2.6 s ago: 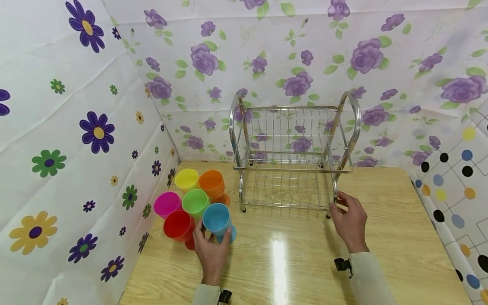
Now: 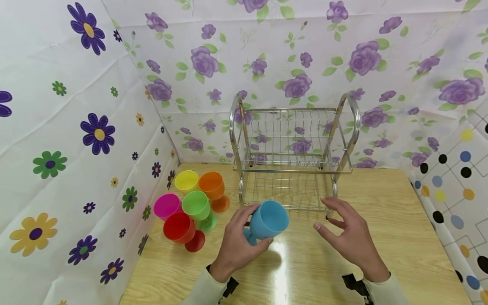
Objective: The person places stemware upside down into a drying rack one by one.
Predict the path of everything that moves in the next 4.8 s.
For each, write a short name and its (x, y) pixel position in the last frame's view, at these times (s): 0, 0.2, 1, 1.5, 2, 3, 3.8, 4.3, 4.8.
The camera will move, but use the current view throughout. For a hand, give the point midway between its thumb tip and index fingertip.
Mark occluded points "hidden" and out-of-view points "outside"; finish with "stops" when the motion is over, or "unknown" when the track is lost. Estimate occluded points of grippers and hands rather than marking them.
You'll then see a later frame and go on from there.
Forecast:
blue plastic goblet: (268, 221) (274, 224) (293, 240) (294, 229) (292, 224) (289, 222) (284, 196) (294, 157) (315, 135)
left hand: (263, 219) (269, 223) (289, 238) (273, 226) (270, 226) (272, 215) (268, 188) (280, 147) (307, 126)
right hand: (313, 210) (306, 216) (297, 235) (304, 227) (307, 224) (305, 224) (324, 205) (333, 195) (332, 193)

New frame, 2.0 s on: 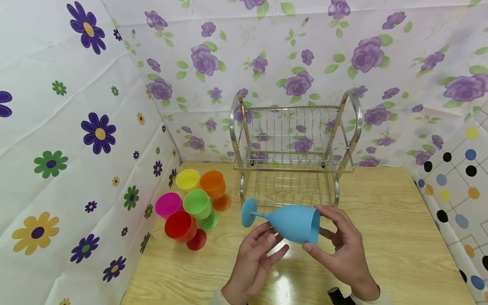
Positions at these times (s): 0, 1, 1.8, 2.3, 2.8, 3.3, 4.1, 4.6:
blue plastic goblet: (294, 223) (290, 221) (285, 195) (295, 156) (317, 133) (330, 136) (325, 141) (324, 142)
left hand: (271, 226) (272, 214) (269, 187) (280, 146) (309, 124) (326, 129) (320, 130) (285, 129)
right hand: (308, 223) (306, 223) (326, 204) (334, 194) (334, 192) stops

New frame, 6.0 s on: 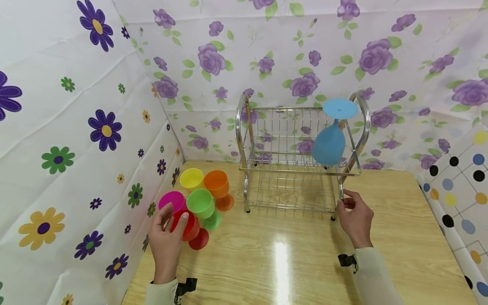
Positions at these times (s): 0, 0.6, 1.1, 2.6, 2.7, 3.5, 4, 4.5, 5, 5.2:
red plastic goblet: (187, 227) (187, 227) (186, 227) (194, 221) (195, 221) (216, 215) (240, 220) (270, 234) (277, 237) (278, 234)
left hand: (178, 206) (170, 216) (180, 223) (195, 219) (198, 218) (220, 214) (245, 219) (274, 232) (280, 234) (279, 233)
right hand: (336, 193) (335, 194) (336, 194) (336, 196) (338, 196) (335, 203) (312, 211) (288, 228) stops

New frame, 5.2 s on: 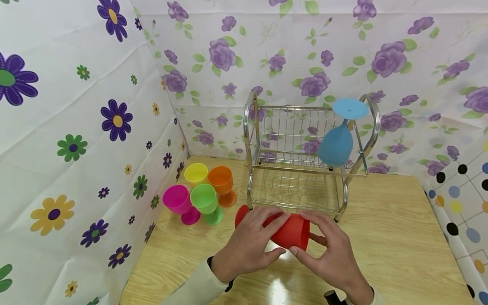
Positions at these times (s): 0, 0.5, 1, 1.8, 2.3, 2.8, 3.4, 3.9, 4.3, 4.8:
red plastic goblet: (289, 231) (290, 220) (289, 222) (291, 218) (283, 188) (287, 157) (294, 137) (300, 139) stops
left hand: (284, 231) (266, 220) (268, 216) (274, 207) (270, 179) (277, 146) (289, 126) (298, 130) stops
right hand: (291, 228) (300, 220) (303, 219) (305, 217) (312, 216) (320, 207) (332, 200) (336, 198) (339, 197) (341, 197)

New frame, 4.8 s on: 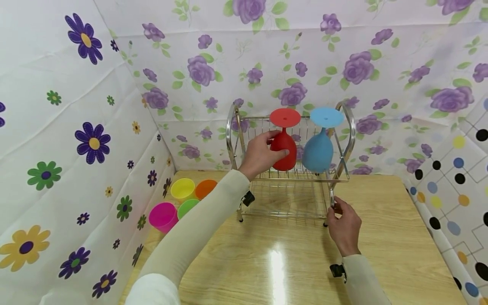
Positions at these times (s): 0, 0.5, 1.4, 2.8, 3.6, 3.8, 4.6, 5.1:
green plastic goblet: (187, 207) (187, 207) (187, 207) (187, 207) (187, 207) (193, 215) (192, 216) (196, 220)
left hand: (280, 142) (272, 138) (238, 168) (179, 223) (190, 221) (191, 221) (194, 218) (200, 221)

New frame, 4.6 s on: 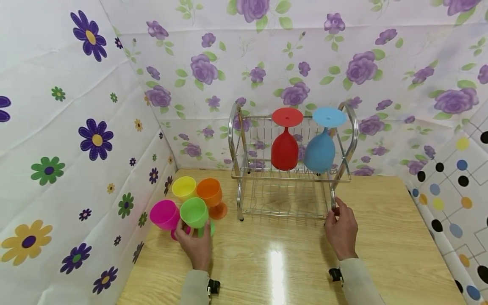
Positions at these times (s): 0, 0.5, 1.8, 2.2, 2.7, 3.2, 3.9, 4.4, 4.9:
green plastic goblet: (194, 213) (202, 216) (229, 217) (248, 222) (275, 234) (283, 242) (287, 230) (287, 226) (277, 231)
left hand: (195, 216) (201, 219) (222, 219) (240, 223) (268, 233) (278, 240) (270, 234) (255, 226) (255, 223)
right hand: (328, 202) (327, 203) (327, 216) (317, 219) (297, 240) (287, 247) (297, 237) (301, 235) (294, 234)

